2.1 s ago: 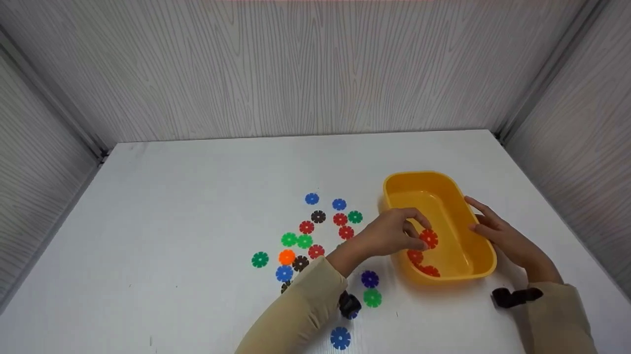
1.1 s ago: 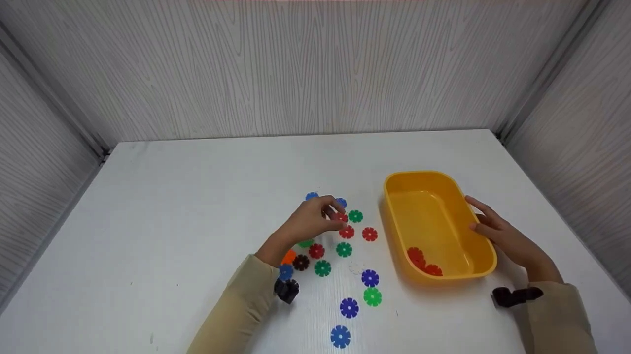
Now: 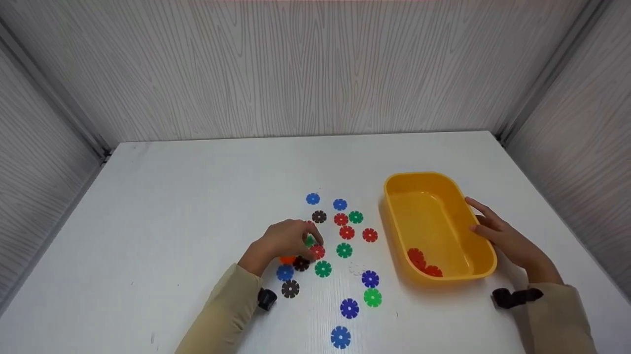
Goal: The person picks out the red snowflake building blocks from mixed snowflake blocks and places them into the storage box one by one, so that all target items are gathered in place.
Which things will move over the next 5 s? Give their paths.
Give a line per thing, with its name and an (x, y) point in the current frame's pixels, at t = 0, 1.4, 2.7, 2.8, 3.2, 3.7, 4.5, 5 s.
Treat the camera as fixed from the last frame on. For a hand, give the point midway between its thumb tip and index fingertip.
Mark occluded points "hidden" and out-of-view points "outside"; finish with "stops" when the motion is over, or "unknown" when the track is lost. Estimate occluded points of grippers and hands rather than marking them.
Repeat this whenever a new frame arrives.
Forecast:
red snowflake block: (317, 252) (319, 251) (367, 223) (375, 223) (399, 224) (423, 223) (435, 238) hidden
left hand: (315, 248) (320, 246) (364, 218) (373, 218) (398, 219) (420, 218) (434, 232) (413, 217)

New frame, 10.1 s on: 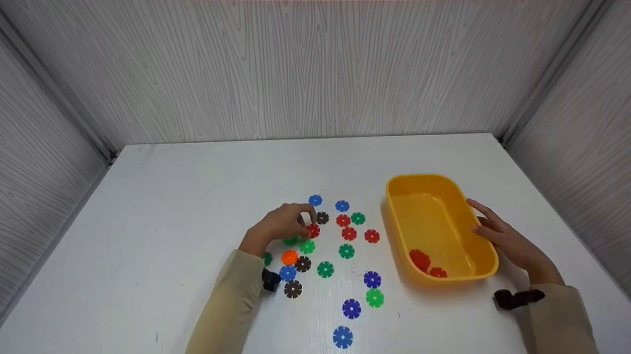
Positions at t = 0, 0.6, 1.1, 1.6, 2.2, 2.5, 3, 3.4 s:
red snowflake block: (313, 231) (327, 213) (360, 207) (399, 215) (426, 224) (430, 233) (441, 262) (441, 262)
left hand: (311, 225) (324, 208) (355, 202) (393, 209) (420, 219) (424, 227) (425, 233) (401, 217)

